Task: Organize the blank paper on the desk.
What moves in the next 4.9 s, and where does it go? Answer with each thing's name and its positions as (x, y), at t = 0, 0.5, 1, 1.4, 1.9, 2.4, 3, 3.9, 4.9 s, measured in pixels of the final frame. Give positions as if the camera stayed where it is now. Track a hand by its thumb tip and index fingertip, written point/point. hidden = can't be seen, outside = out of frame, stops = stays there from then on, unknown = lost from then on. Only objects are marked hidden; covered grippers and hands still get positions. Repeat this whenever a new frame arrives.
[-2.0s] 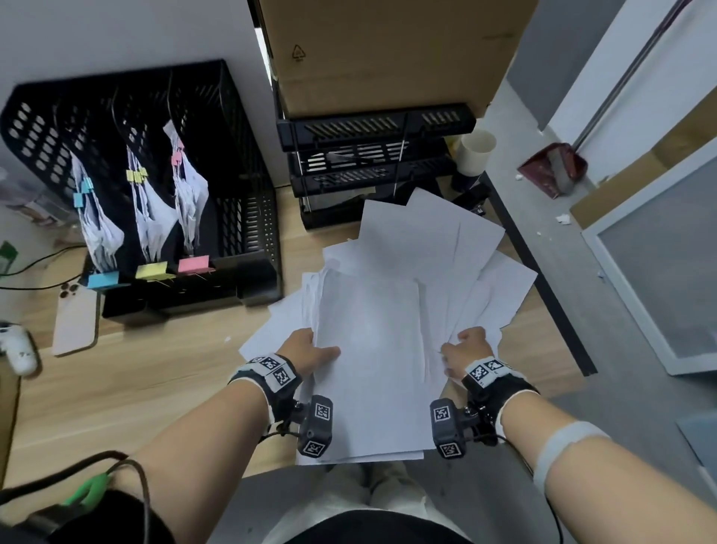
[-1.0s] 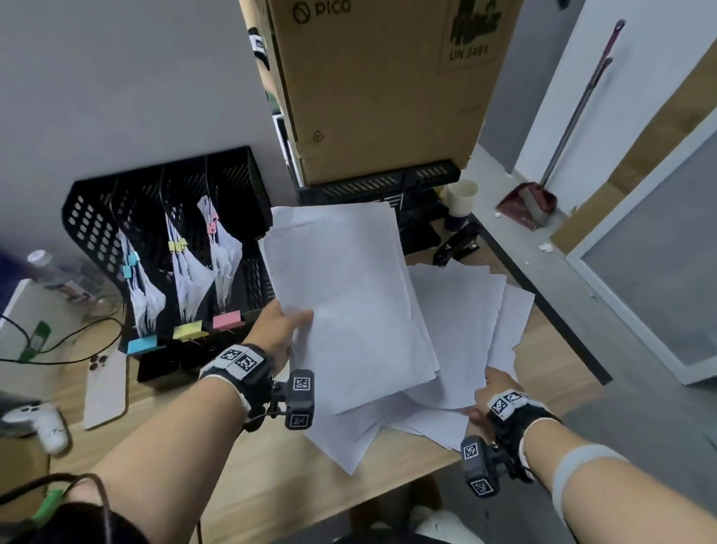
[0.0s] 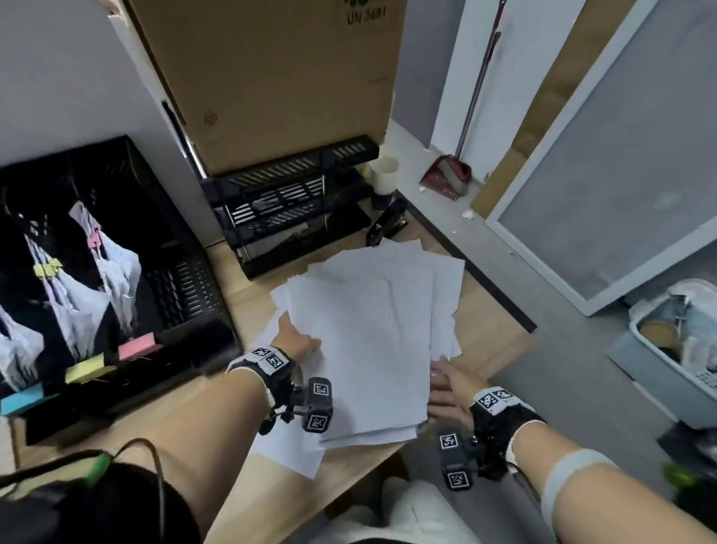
stack of blank white paper: (358, 353) (366, 354) (371, 294) (352, 351) (313, 301) (303, 304) (303, 294) (449, 308) (397, 291)
left hand: (321, 340)/(299, 321) (330, 342)/(318, 326) (322, 311)/(326, 289) (305, 353)/(310, 340) (268, 334)/(271, 309) (272, 309)/(263, 287) (267, 302)/(262, 287) (386, 297)/(392, 291) (350, 299)/(344, 271)
right hand: (433, 363)/(424, 369) (405, 354)/(433, 341) (424, 312)/(423, 310) (387, 344)/(405, 330) (362, 316)/(369, 305) (350, 299)/(345, 276) (339, 308)/(346, 299) (464, 334)/(476, 345) (432, 312)/(434, 297)

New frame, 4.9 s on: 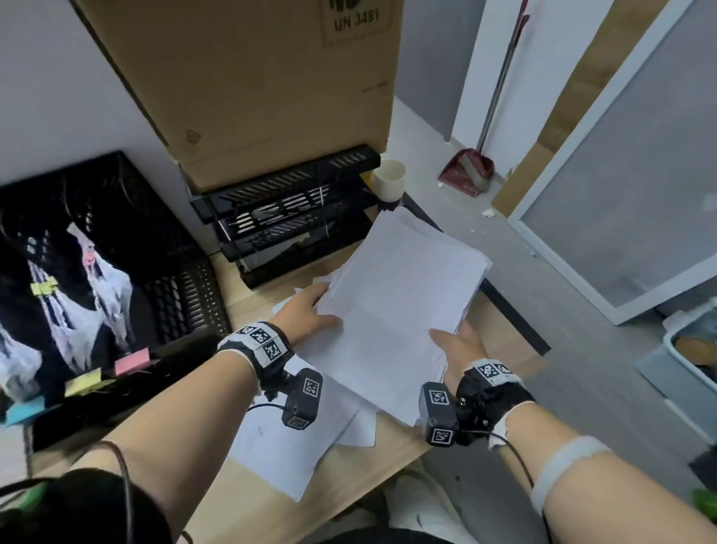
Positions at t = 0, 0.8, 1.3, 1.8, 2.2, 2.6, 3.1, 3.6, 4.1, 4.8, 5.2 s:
stack of blank white paper: (394, 312) (301, 405) (321, 349) (345, 333) (320, 332) (306, 328) (275, 299) (291, 306) (373, 320) stops
few loose white sheets: (300, 437) (300, 437) (300, 437) (300, 437) (300, 437) (300, 437) (300, 437) (300, 437) (300, 437) (296, 400) (237, 326)
left hand: (343, 320)/(340, 288) (280, 404)/(265, 393) (288, 362)/(280, 369) (301, 354)/(277, 349) (299, 348)/(268, 353) (300, 346)/(293, 346) (285, 305)/(275, 276) (295, 304)/(288, 289) (284, 355)/(268, 345) (277, 385)/(274, 373) (220, 330)/(214, 311)
right hand: (431, 335)/(435, 318) (342, 400)/(370, 393) (386, 336)/(386, 325) (405, 328)/(410, 323) (379, 330)/(374, 306) (360, 329)/(359, 310) (366, 289)/(365, 277) (367, 313)/(371, 312) (426, 316)/(436, 293) (377, 372)/(374, 342) (330, 341)/(338, 332)

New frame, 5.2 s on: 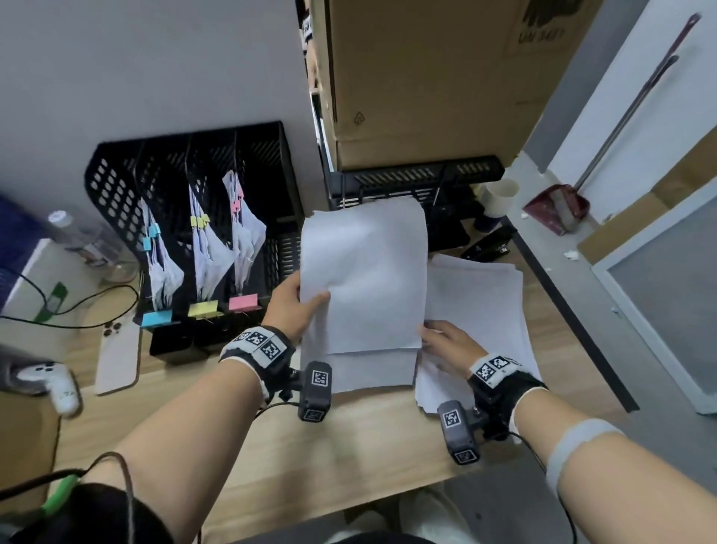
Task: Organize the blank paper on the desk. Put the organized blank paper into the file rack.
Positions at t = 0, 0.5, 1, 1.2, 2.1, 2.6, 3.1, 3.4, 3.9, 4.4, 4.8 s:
stack of blank white paper: (476, 320) (477, 335) (478, 333) (476, 340) (442, 246) (428, 270) (419, 308) (419, 282) (413, 309) (372, 245) (310, 216)
few loose white sheets: (362, 292) (462, 308) hidden hidden hidden hidden hidden hidden hidden hidden hidden
left hand: (328, 294)/(323, 277) (412, 311)/(406, 311) (449, 326)/(425, 319) (437, 332)/(433, 334) (408, 276)/(400, 250) (390, 275)/(385, 262) (397, 303)/(389, 278) (392, 275)/(389, 264) (389, 300)/(383, 290) (343, 236)/(332, 228) (274, 258)/(262, 236)
right hand: (419, 332)/(422, 327) (511, 353)/(508, 339) (520, 346)/(530, 337) (513, 346)/(524, 342) (495, 272)/(497, 247) (480, 293)/(478, 283) (462, 331)/(465, 315) (464, 308)/(466, 296) (432, 341)/(441, 333) (397, 276)/(394, 274) (353, 238)/(354, 259)

